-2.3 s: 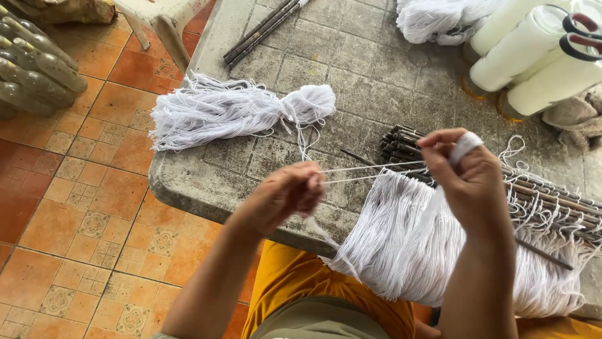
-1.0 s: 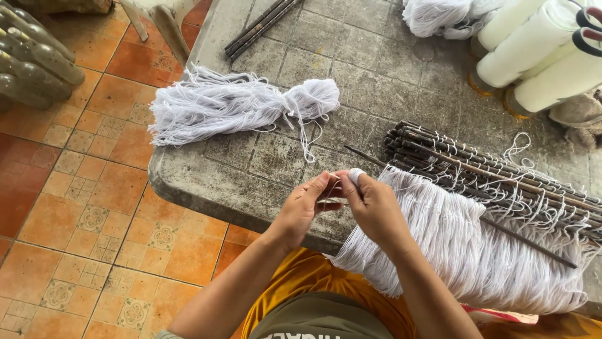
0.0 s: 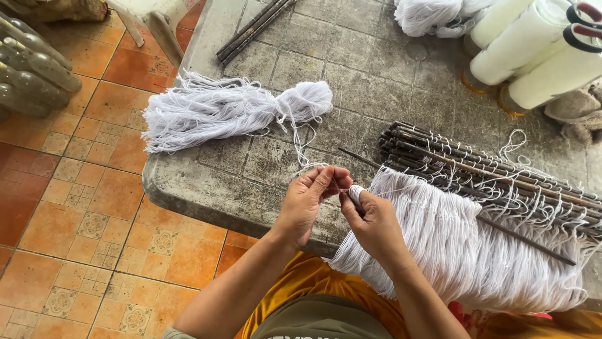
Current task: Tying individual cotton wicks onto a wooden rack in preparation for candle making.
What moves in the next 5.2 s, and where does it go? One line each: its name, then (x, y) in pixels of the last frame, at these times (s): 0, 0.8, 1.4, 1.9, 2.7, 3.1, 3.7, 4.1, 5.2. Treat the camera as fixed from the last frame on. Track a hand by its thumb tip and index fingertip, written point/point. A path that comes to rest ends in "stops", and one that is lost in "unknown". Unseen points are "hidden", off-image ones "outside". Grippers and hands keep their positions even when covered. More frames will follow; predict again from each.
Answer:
small bunch of white cotton wicks: (357, 194) (363, 182) (385, 175) (388, 174) (367, 188) (372, 189) (369, 188) (377, 184) (514, 217)
single white wick strand: (339, 190) (333, 178) (344, 187) (337, 193) (348, 191) (350, 188) (341, 182) (344, 187) (388, 176)
left hand: (331, 168)/(347, 172) (342, 191)/(334, 198) (329, 192)/(334, 208) (315, 183)/(331, 198) (336, 191)/(340, 186) (343, 192)/(345, 186) (344, 188)/(345, 184) (343, 192)/(350, 184) (271, 168)/(281, 180)
right hand: (345, 201)/(352, 216) (343, 184)/(336, 183) (369, 168)/(360, 166) (371, 169)/(363, 168) (348, 187)/(342, 187) (350, 187)/(342, 181) (347, 184)/(340, 178) (358, 178)/(349, 177) (567, 178)/(571, 190)

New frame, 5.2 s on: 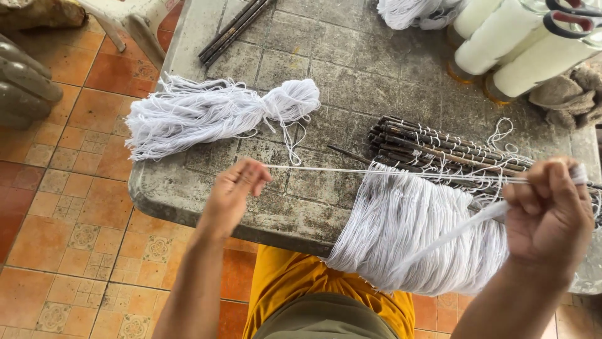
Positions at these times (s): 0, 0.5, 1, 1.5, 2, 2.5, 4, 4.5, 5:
small bunch of white cotton wicks: (503, 207) (435, 189) (484, 187) (389, 186) (395, 168) (357, 168) (377, 168) (372, 167) (377, 178)
single white wick strand: (376, 172) (383, 206) (320, 173) (347, 204) (344, 181) (332, 201) (359, 173) (355, 178) (348, 179)
left hand: (258, 171)/(269, 182) (380, 229)/(393, 188) (222, 160)/(222, 156) (347, 204)/(346, 193) (321, 191)/(328, 188) (338, 184)/(337, 181) (351, 175)/(347, 176) (343, 178)/(344, 181) (333, 166)/(337, 176)
right hand: (553, 165)/(558, 177) (399, 207)/(390, 203) (451, 198)/(445, 195) (353, 205)/(353, 202) (361, 178)/(361, 174) (334, 200)/(335, 176) (358, 177)/(362, 178) (370, 172)/(359, 182) (357, 185)/(358, 188)

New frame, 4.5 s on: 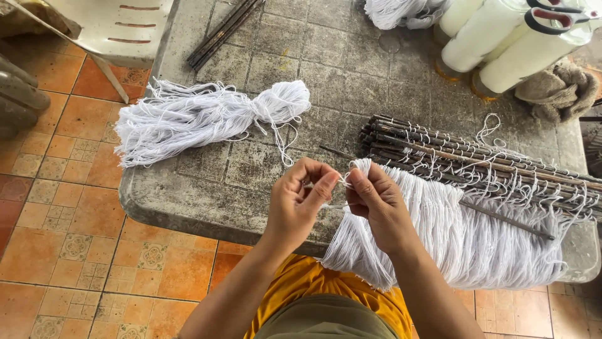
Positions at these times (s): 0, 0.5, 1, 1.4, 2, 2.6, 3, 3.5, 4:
small bunch of white cotton wicks: (360, 169) (365, 179) (362, 172) (349, 183) (375, 166) (364, 173) (370, 178) (303, 131) (315, 130)
left hand: (331, 181)/(333, 184) (320, 169)/(325, 179) (336, 189)/(333, 194) (325, 177)/(323, 178) (345, 194)/(331, 189) (351, 204)/(351, 186) (271, 227)/(273, 241) (254, 137)/(263, 114) (260, 139)/(271, 120)
right hand: (358, 174)/(348, 184) (345, 188)/(347, 190) (350, 188)/(333, 176) (339, 198)/(335, 209) (405, 164)/(363, 131) (352, 179)/(332, 176) (441, 138)/(417, 131) (290, 142)/(288, 134) (299, 142)/(297, 144)

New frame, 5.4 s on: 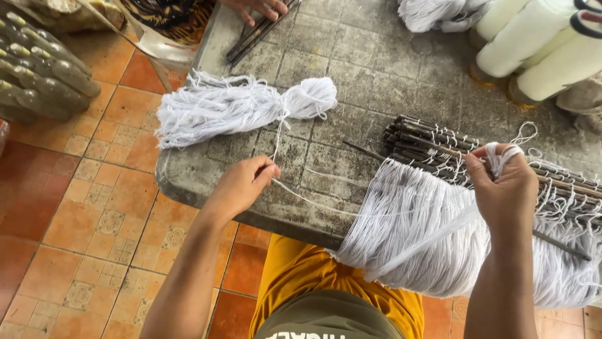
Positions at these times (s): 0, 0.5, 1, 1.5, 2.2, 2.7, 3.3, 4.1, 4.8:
small bunch of white cotton wicks: (497, 160) (400, 169) (488, 141) (389, 156) (503, 160) (459, 169) (405, 157) (371, 163) (399, 168)
single white wick strand: (325, 204) (270, 202) (368, 153) (301, 183) (317, 177) (319, 183) (359, 181) (339, 174) (332, 188)
left hand: (275, 171)/(278, 178) (378, 212)/(385, 183) (294, 157)/(292, 174) (395, 218)/(391, 162) (282, 154)/(282, 144) (296, 169)/(291, 168) (347, 196)/(364, 170) (326, 179)/(324, 184) (349, 176)/(354, 169)
right hand: (469, 158)/(475, 161) (376, 185)/(373, 180) (461, 133)/(469, 137) (363, 174)/(364, 168) (472, 152)/(484, 167) (482, 154)/(454, 169) (360, 167)/(363, 164) (343, 178)/(345, 169) (358, 186)/(362, 176)

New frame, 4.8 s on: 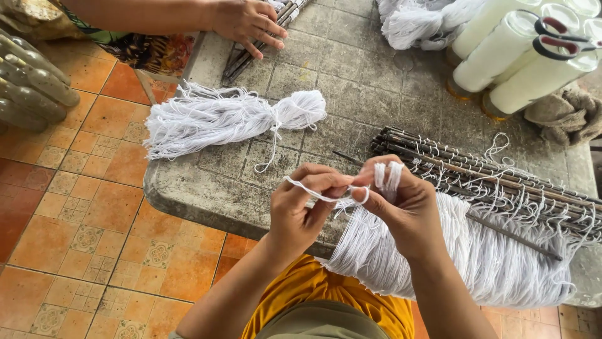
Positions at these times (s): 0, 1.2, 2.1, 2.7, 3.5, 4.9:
small bunch of white cotton wicks: (388, 177) (371, 171) (373, 171) (382, 175) hidden hidden
single white wick strand: (325, 197) (357, 181) (338, 214) hidden hidden hidden
left hand: (342, 185)/(346, 178) (353, 180)/(351, 179) (347, 177)/(344, 180) (371, 189)/(364, 184) (274, 123)/(272, 118) (276, 134)/(281, 127)
right hand: (350, 194)/(353, 185) (366, 176)/(358, 184) (346, 191)/(345, 182) (402, 168)/(357, 143) unknown

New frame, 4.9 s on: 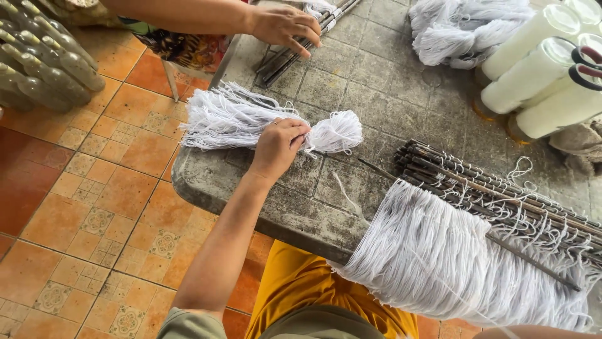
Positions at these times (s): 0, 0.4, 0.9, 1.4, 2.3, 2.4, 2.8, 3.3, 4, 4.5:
small bunch of white cotton wicks: hidden (503, 207) (480, 225) (563, 220) (482, 216) (483, 215) (539, 216) (509, 209) hidden hidden
single white wick strand: (348, 196) (428, 204) (440, 229) (417, 212) (349, 206) (349, 204) (374, 194) (336, 198) hidden hidden
left hand: (306, 138)/(311, 131) (384, 206)/(391, 222) (430, 233)/(413, 235) (336, 203)/(329, 221) (285, 199)/(281, 196) (289, 191)/(285, 186) (307, 173)/(302, 174) (311, 134)/(317, 110) unknown
right hand: (501, 280)/(499, 271) (455, 215)/(459, 207) (424, 249)/(435, 240) (540, 223)/(529, 235) (465, 205)/(460, 213) (463, 207)/(459, 216) (564, 207)/(562, 197) outside unknown

